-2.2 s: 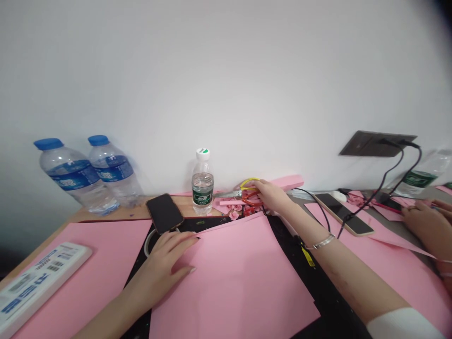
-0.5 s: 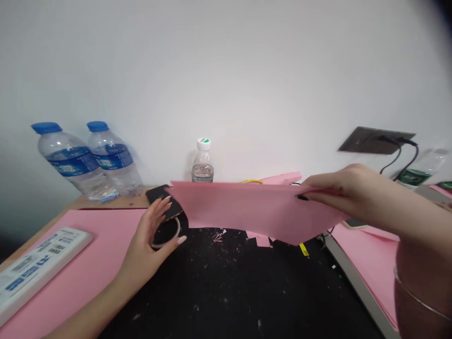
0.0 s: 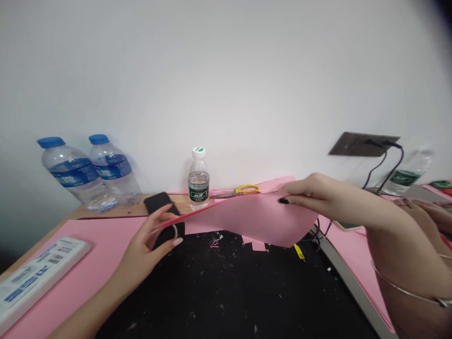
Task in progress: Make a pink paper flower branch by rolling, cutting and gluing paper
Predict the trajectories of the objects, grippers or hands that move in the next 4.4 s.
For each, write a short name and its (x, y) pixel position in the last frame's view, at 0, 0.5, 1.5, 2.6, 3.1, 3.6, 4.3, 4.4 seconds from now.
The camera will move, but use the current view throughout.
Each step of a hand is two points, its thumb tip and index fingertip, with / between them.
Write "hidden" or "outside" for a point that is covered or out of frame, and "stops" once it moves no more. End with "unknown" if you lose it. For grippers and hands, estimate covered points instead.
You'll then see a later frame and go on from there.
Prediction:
large pink paper sheets: (247, 216) (234, 232) (227, 217) hidden (234, 239) (225, 274) stops
left hand: (177, 234)/(171, 208) (182, 233)/(181, 235) (173, 229)/(175, 221) unknown
right hand: (284, 197)/(278, 209) (280, 200)/(285, 218) (283, 215)/(280, 210) unknown

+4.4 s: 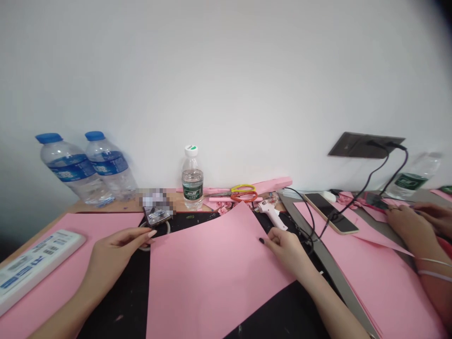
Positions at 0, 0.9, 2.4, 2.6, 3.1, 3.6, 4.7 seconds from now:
scissors with red and yellow handles: (232, 194) (232, 194) (240, 191) (227, 237) (219, 257) stops
long tapered pink paper strip: (215, 191) (215, 191) (215, 191) (215, 191) (215, 191) (209, 190) (237, 227)
left hand: (152, 230)/(151, 230) (154, 233)/(149, 245) (177, 265)/(165, 273) (178, 261)/(167, 271) (174, 251)/(159, 272) (175, 252)/(161, 275) (217, 236)/(228, 218)
right hand: (263, 239)/(272, 247) (255, 245)/(274, 251) (261, 198)/(257, 194) (256, 234)/(247, 233) (240, 215)/(237, 219) (220, 195)/(219, 189) (287, 216)/(282, 223)

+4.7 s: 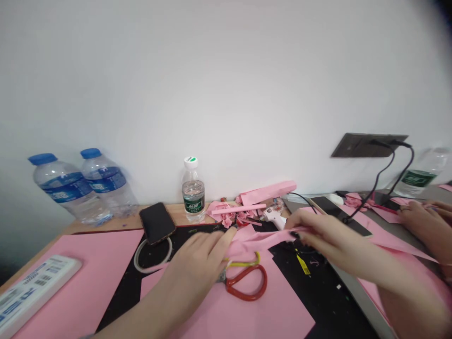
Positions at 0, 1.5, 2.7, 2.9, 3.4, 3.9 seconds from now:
long tapered pink paper strip: (244, 244) hidden (158, 269) (156, 268) (165, 266) (161, 272)
rolled pink paper stick: (239, 209) (242, 201) (265, 247) (266, 249) (270, 260) (271, 261)
right hand: (297, 228)/(292, 236) (245, 206)/(237, 204) (252, 255)/(248, 254) (251, 257)/(246, 254) (245, 272)/(247, 270) (243, 270)/(248, 272)

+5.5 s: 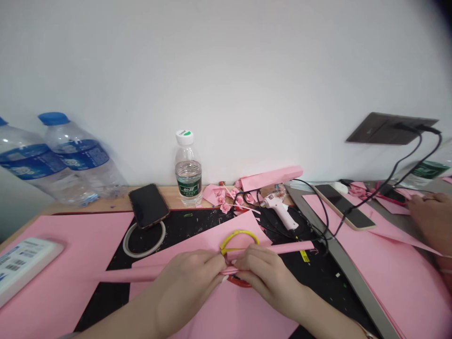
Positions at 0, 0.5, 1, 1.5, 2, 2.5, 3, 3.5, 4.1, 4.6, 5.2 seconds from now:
long tapered pink paper strip: (154, 274) (156, 265) (154, 277) (130, 299) (120, 270) (135, 270) (139, 272) (138, 276) (136, 276) stops
rolled pink paper stick: (271, 250) (272, 250) (271, 250) (271, 249) (274, 249) (271, 251) (272, 257) (271, 260) (269, 261) (269, 263) (269, 265)
left hand: (222, 270)/(219, 279) (214, 268)/(216, 283) (212, 271)/(217, 287) (219, 289)/(216, 294) (202, 254)/(195, 266) (213, 261)/(209, 274) (219, 265)/(213, 277) (219, 259)/(218, 265) (215, 267)/(216, 281) unknown
right hand: (240, 271)/(236, 276) (234, 277)/(234, 277) (235, 276)/(237, 286) (232, 285)/(228, 287) (239, 257)/(232, 248) (242, 259)/(234, 249) (242, 264)/(235, 253) (242, 265)/(233, 254) (236, 265)/(231, 258) (234, 267)/(236, 266) (231, 271)/(234, 272)

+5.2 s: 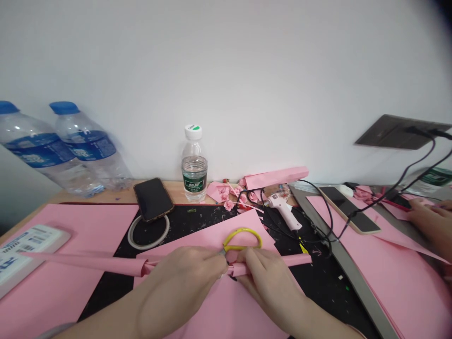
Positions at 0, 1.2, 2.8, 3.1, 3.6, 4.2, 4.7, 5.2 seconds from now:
long tapered pink paper strip: (138, 267) (136, 272) hidden (136, 275) (199, 293) (206, 291) (162, 296) (113, 301)
left hand: (216, 268)/(215, 287) (195, 277)/(215, 281) unknown
right hand: (235, 268)/(237, 268) (235, 265)/(240, 272) (237, 265)/(238, 273) (232, 273)/(238, 276) (229, 273)/(241, 269) (232, 272)/(241, 272) (230, 278)/(239, 271) (228, 278)/(239, 271)

